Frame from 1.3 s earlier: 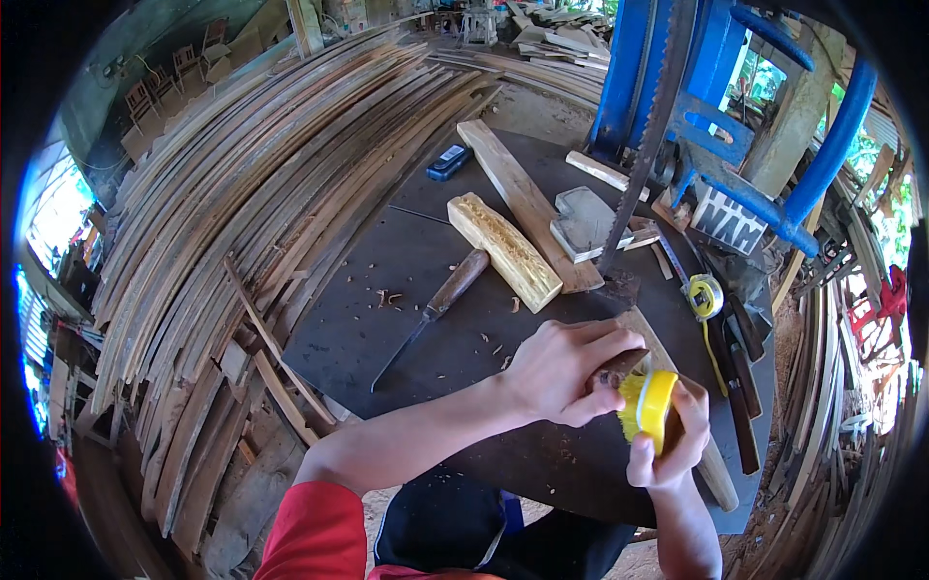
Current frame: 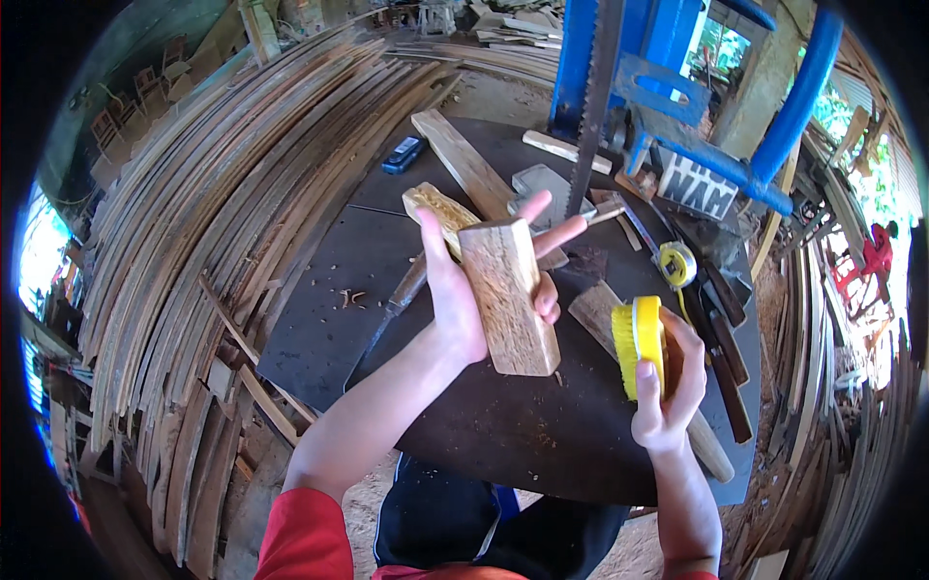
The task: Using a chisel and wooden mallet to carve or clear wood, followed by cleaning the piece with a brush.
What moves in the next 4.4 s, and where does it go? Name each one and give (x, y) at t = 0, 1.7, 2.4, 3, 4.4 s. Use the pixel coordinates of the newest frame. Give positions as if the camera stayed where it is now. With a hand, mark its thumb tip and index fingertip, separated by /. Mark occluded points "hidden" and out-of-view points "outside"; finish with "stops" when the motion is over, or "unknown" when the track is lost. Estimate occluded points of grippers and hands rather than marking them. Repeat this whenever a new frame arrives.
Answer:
short brown wooden block: (509, 297) (514, 293) (560, 337) (522, 300) (557, 327)
left hand: (408, 207)/(548, 194) (404, 208)/(524, 240) (536, 381)/(568, 308) (474, 218)/(549, 259) (534, 255)/(584, 286)
right hand: (645, 360)/(667, 314) (620, 363)/(644, 316) (691, 390)/(638, 304) (726, 367)/(639, 301) (738, 360)/(671, 274)

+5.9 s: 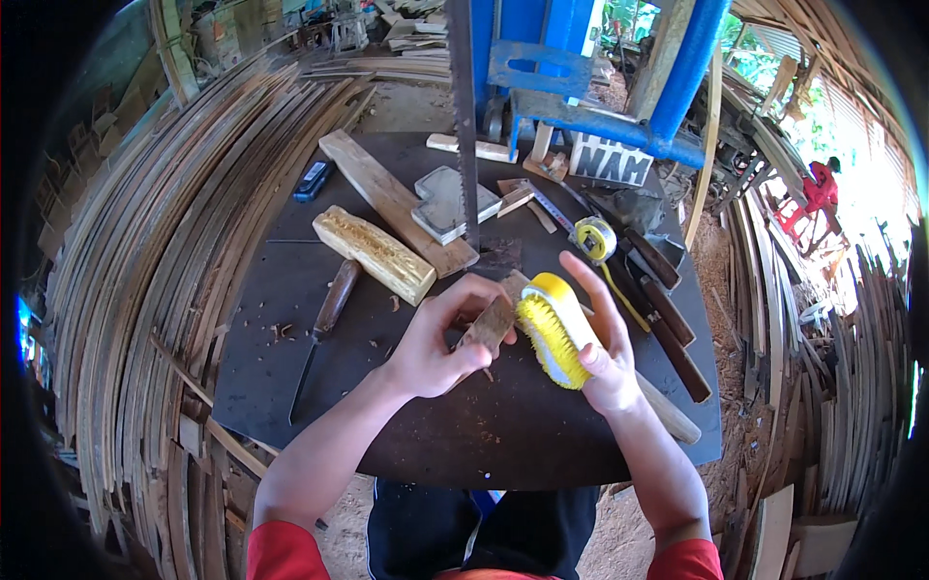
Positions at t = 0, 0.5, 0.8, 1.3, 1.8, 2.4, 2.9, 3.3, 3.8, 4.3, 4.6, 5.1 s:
short brown wooden block: (488, 328) (481, 349) (475, 333) (488, 345) (482, 342) (478, 338) (447, 311) (461, 321) (463, 329) (473, 327) (483, 361) (464, 335)
yellow scrub brush: (557, 331) (554, 333) (543, 336) (544, 326) (539, 327) (539, 335) (621, 468) (624, 550) (654, 575) (505, 309) (527, 294) (510, 369)
left hand: (495, 358)/(504, 299) (456, 352)/(508, 312) (475, 316)/(509, 292) (491, 342)/(512, 312) (472, 325)/(516, 296) (504, 345)/(497, 297) (469, 321)/(469, 275) (474, 324)/(477, 287) (477, 330)/(479, 286) (435, 242)/(477, 261) (463, 260)/(501, 283) (448, 253)/(493, 279)
right hand: (582, 353)/(568, 257) (568, 356)/(557, 267) (555, 364)/(551, 288) (535, 360)/(550, 311) (541, 345)/(555, 300) (547, 339)/(544, 301) (668, 438)/(590, 431) (660, 553)/outside (701, 571)/outside (506, 341)/(512, 285) (510, 344)/(514, 299) (516, 381)/(517, 337)

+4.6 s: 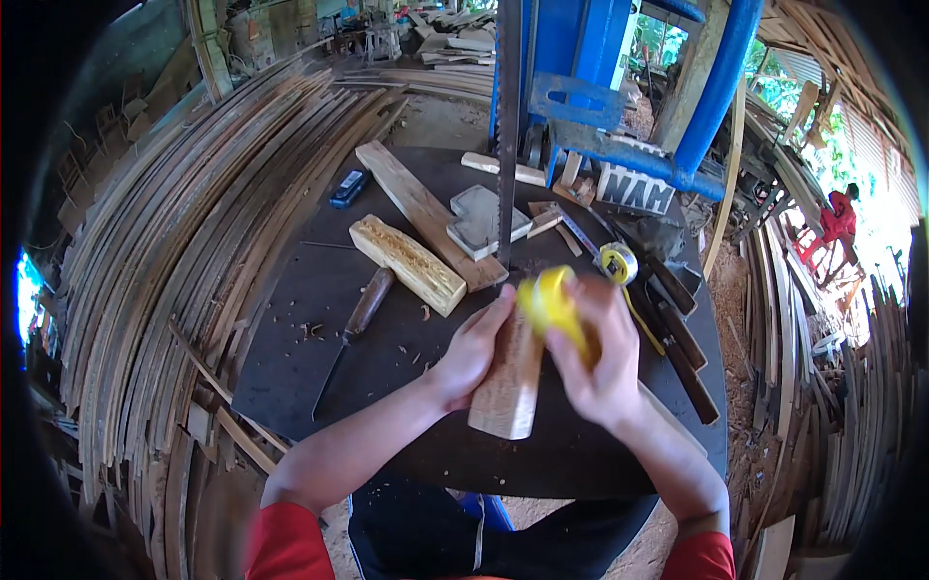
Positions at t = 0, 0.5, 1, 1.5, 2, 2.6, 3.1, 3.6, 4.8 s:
short brown wooden block: (509, 373) (494, 346) (524, 380) (527, 377) (531, 395) (497, 344) (477, 324) (492, 338) (490, 335)
yellow scrub brush: (557, 312) (536, 380) (583, 338) (583, 336) (600, 343) (545, 384) (536, 389) (538, 384) (540, 401)
left hand: (498, 276)/(531, 300) (484, 268)/(525, 296) (531, 300)/(554, 317) (533, 303)/(549, 319) (540, 320)/(557, 331) (472, 275)/(501, 295) (456, 268)/(489, 286) (470, 273)/(499, 289) (478, 267)/(511, 295)
right hand: (538, 357)/(546, 315) (540, 393)/(545, 351) (575, 351)/(586, 312) (575, 357)/(587, 315) (588, 363)/(612, 318) (549, 401)/(553, 360) (542, 401)/(548, 358) (541, 400)/(542, 359) (548, 413)/(543, 374)

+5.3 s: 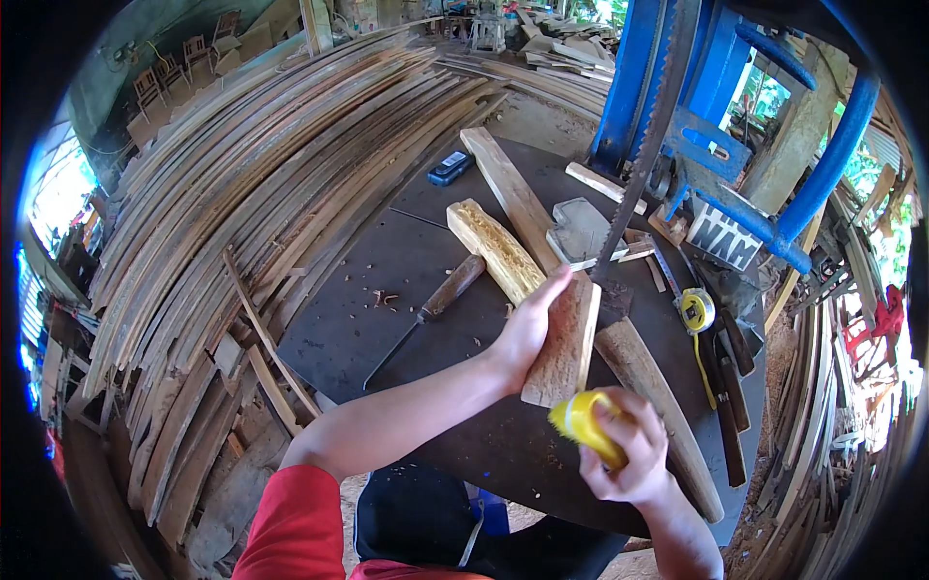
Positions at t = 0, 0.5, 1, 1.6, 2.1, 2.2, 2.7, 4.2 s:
short brown wooden block: (563, 342) (567, 356) (607, 374) (598, 381) (593, 382) (593, 384) (610, 397) (565, 358)
yellow scrub brush: (589, 426) (616, 408) (664, 396) (649, 392) (624, 384) (635, 377) (651, 371) (593, 394)
left hand: (553, 260)/(593, 300) (532, 261)/(605, 296) (627, 433)/(638, 356) (602, 458)/(613, 350) (567, 296)/(617, 321) (574, 289)/(623, 336) (607, 313)/(646, 343) (532, 267)/(592, 311)
right hand: (594, 440)/(607, 399) (609, 422)/(636, 377) (648, 417)/(687, 370) (636, 410)/(660, 370) (624, 403)/(642, 356) (628, 402)/(645, 354) (653, 395)/(670, 347) (595, 420)/(600, 383)

